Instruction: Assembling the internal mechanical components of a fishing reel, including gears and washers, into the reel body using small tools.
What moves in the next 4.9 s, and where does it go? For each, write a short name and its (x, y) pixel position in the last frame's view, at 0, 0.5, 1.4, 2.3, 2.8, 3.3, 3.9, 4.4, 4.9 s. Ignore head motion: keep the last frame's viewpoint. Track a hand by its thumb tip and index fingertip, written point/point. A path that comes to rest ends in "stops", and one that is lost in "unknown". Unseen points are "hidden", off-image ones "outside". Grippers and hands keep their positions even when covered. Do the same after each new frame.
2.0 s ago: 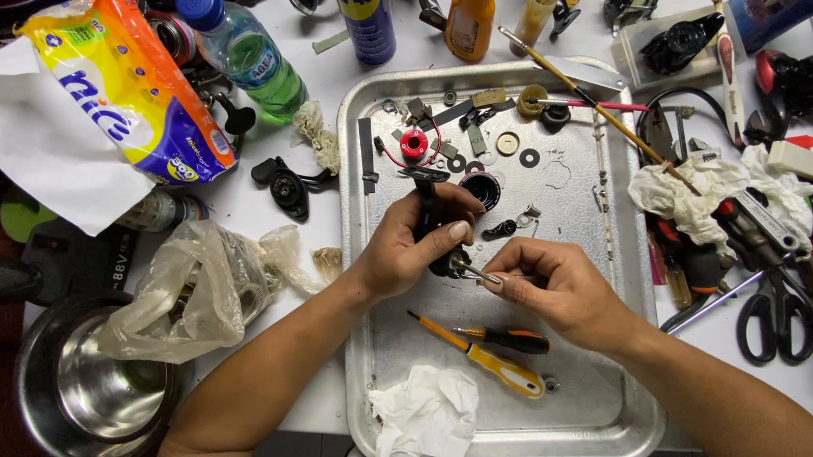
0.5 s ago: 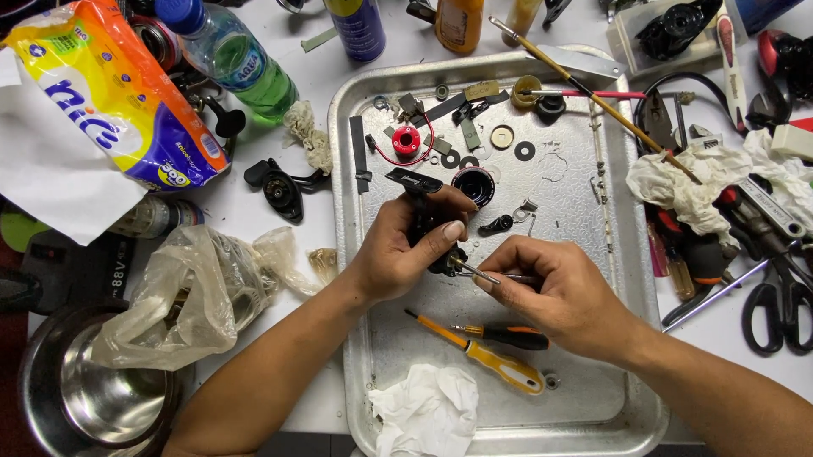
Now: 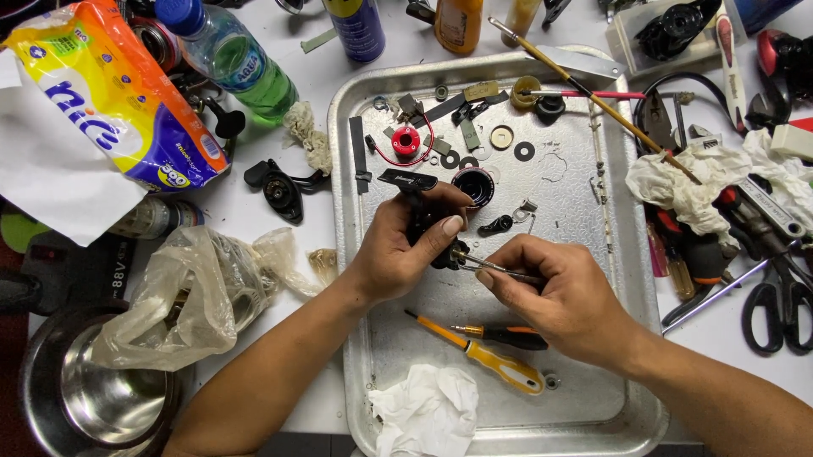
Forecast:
metal tweezers: (502, 270) (503, 271) (507, 282) (507, 278) (507, 281) (504, 281) (502, 292) (500, 294) (496, 296)
left hand: (455, 220)/(471, 203) (469, 239)/(473, 203) (475, 255)/(480, 207) (474, 273)/(467, 181) (465, 270)/(470, 173) (457, 265)/(468, 168) (451, 273)/(479, 176) (450, 275)/(483, 179) (454, 273)/(485, 178)
right hand: (487, 274)/(484, 277) (490, 274)/(485, 278) (488, 283)/(483, 277) (489, 280)/(489, 276) (486, 290)/(490, 274) (489, 299)/(493, 274) stops

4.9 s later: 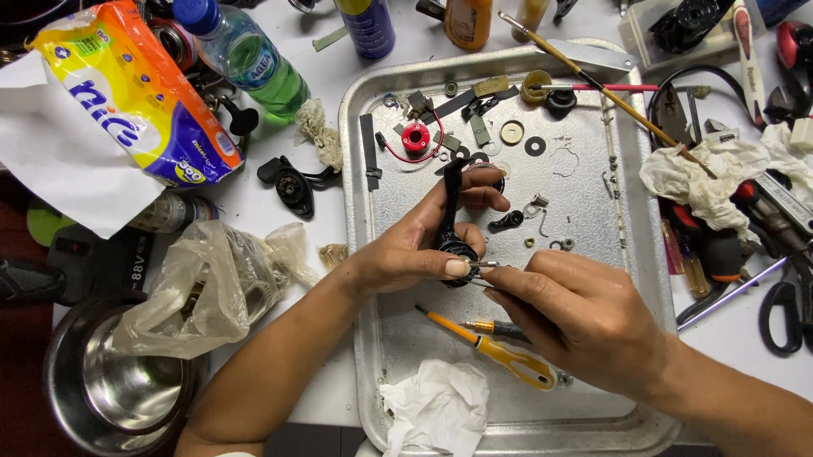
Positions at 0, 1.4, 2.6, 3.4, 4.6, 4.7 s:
left hand: (463, 267)/(495, 172) (464, 277)/(500, 178) (477, 290)/(495, 176) (466, 280)/(490, 171) (476, 286)/(492, 171) (475, 285)/(493, 170)
right hand: (493, 295)/(488, 271) (496, 308)/(490, 281) (496, 315)/(497, 299) (501, 311)/(500, 284) (494, 311)/(501, 297) (494, 310)/(504, 300)

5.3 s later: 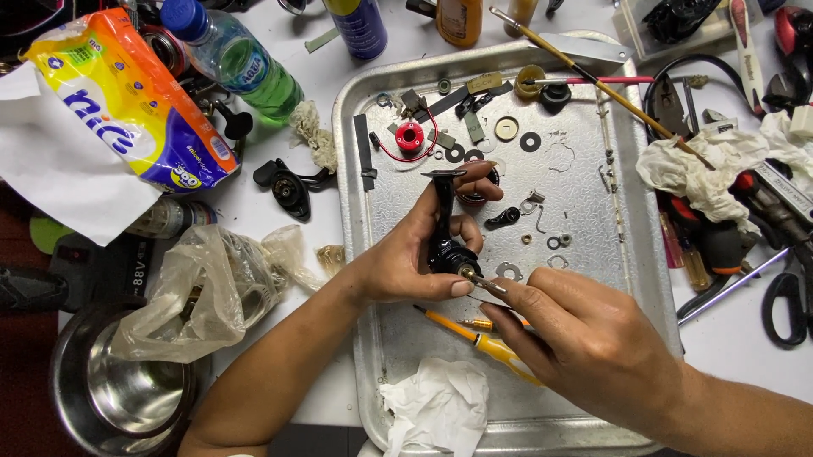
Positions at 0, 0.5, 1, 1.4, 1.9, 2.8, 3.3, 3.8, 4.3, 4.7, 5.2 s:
black fishing reel body: (447, 248) (446, 245) (447, 247) (447, 246) (442, 248) (445, 249) (440, 248) (408, 235) (419, 243) (431, 243) (437, 243)
metal tweezers: (500, 303) (491, 302) (489, 301) (491, 303) (497, 303) (494, 307) (501, 306) (515, 261) (496, 292) (492, 298) (498, 299)
left hand: (467, 287)/(485, 169) (457, 278)/(487, 169) (453, 280)/(491, 172) (452, 277)/(492, 172) (453, 283)/(480, 168) (457, 288)/(484, 172) (449, 283)/(493, 186) (421, 244)/(462, 190) (438, 264)/(473, 200) (463, 271)/(490, 206) (473, 269)/(493, 205)
right hand: (487, 311)/(495, 294) (492, 320)/(488, 291) (492, 320)/(482, 280) (495, 323)/(491, 288) (491, 316)/(496, 286) (490, 322)/(489, 292) (498, 319)/(502, 293) (511, 273)/(513, 257) (493, 303)/(493, 279) (484, 306)/(482, 281) (484, 304)/(485, 284)

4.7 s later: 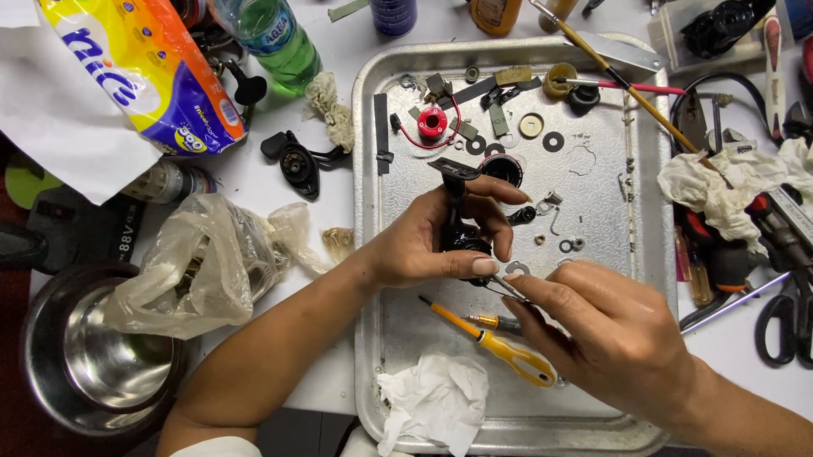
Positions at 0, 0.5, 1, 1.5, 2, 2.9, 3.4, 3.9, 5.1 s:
black fishing reel body: (460, 235) (465, 236) (464, 239) (465, 238) (467, 239) (468, 237) (468, 237) (460, 224) (445, 223)
metal tweezers: (520, 297) (524, 298) (527, 299) (527, 296) (526, 293) (530, 294) (530, 294) (573, 254) (524, 267)
left hand: (493, 267)/(524, 203) (502, 266)/(527, 202) (494, 284)/(524, 198) (492, 283)/(523, 192) (494, 279)/(525, 192) (499, 276)/(526, 196) (498, 277)/(527, 197) (490, 258)/(512, 179) (469, 220)/(496, 181)
right hand: (509, 304)/(512, 279) (509, 302)/(513, 282) (510, 301)/(514, 283) (509, 301)/(510, 280) (514, 303)/(518, 279) (520, 304)/(525, 284) (523, 305)/(523, 284) (563, 270)/(563, 246) (530, 279)/(531, 265)

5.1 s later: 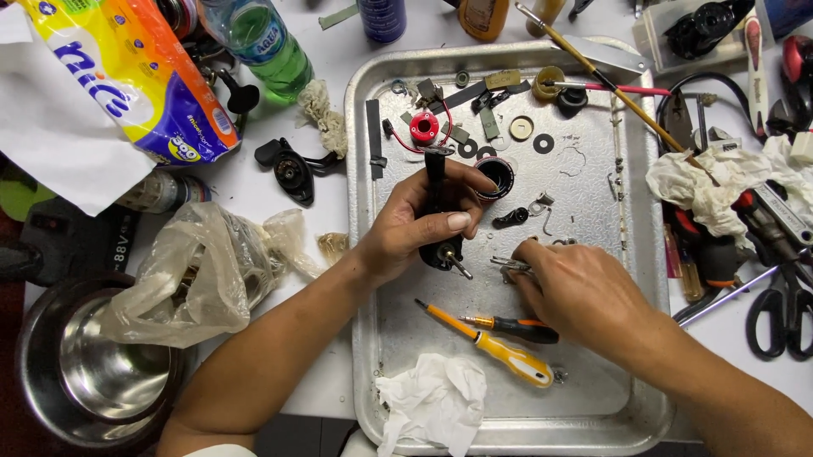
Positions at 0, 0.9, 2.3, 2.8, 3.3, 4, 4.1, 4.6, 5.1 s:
black fishing reel body: (438, 226) (463, 245) (445, 239) (445, 243) (445, 244) (444, 227) (446, 227) (453, 231) (456, 231)
metal tweezers: (518, 267) (544, 234) (517, 237) (514, 239) (513, 243) (519, 281) (517, 282) (514, 295) (515, 295)
left hand: (462, 222)/(487, 183) (504, 256)/(508, 252) (485, 221)/(498, 219) (484, 229)/(500, 226) (486, 232)/(499, 229) (462, 228)/(488, 196) (463, 237)/(489, 199) (472, 251)/(495, 214) (476, 254)/(499, 218)
right hand: (524, 279)/(525, 265) (519, 253)/(519, 249) (529, 242)/(510, 251) (523, 248)/(509, 249) (523, 250)/(513, 253) (512, 284)/(507, 285) (510, 287)/(507, 290) (507, 294)/(506, 303) (507, 296)/(504, 303)

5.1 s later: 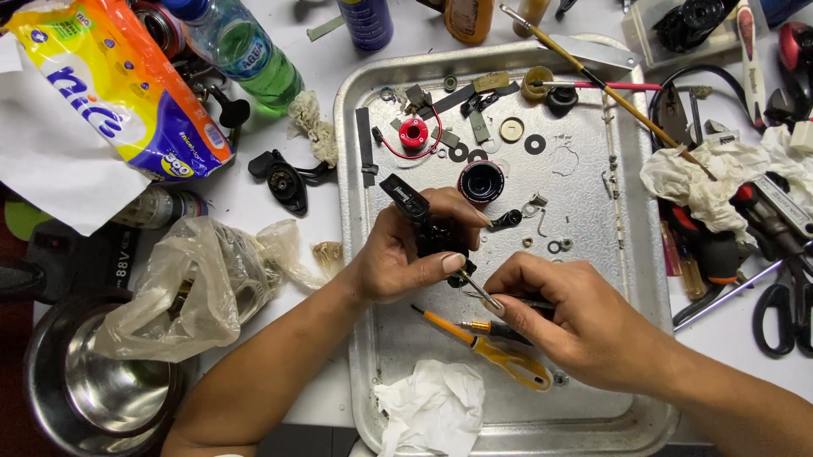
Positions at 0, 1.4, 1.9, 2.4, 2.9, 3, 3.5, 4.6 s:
black fishing reel body: (438, 237) (445, 240) (444, 237) (445, 237) (432, 226) (425, 221) (418, 223) (411, 229)
metal tweezers: (504, 300) (514, 299) (513, 294) (513, 291) (515, 291) (513, 286) (507, 309) hidden
black and orange screwdriver: (504, 331) (504, 331) (504, 331) (504, 331) (504, 331) (504, 331) (504, 331) (506, 303)
left hand: (459, 261)/(481, 223) (467, 258)/(485, 222) (467, 256)/(483, 221) (469, 253)/(482, 219) (454, 238)/(468, 206) (446, 232)/(458, 198) (436, 230)/(454, 196) (429, 231)/(451, 197)
right hand: (496, 300)/(495, 307) (500, 301)/(498, 300) (497, 299)/(500, 296) (496, 295)/(503, 296) (502, 304)/(505, 292) (509, 303)/(508, 286) (509, 331)/(531, 316) (529, 343)/(537, 348)

